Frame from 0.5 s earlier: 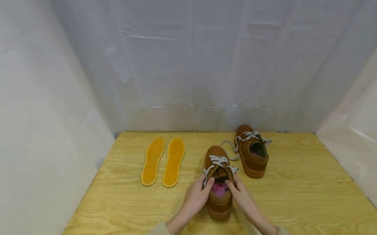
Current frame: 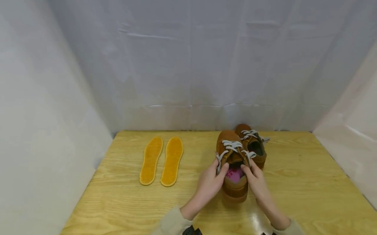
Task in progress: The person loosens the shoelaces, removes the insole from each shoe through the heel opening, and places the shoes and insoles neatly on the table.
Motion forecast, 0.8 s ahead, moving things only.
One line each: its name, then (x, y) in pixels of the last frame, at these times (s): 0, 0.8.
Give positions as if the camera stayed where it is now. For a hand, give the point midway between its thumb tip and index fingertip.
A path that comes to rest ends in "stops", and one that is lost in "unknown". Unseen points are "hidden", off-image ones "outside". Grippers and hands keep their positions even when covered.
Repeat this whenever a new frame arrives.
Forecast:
brown shoe with gray laces: (232, 165) (267, 152)
left hand: (218, 156) (255, 147)
right hand: (235, 158) (271, 145)

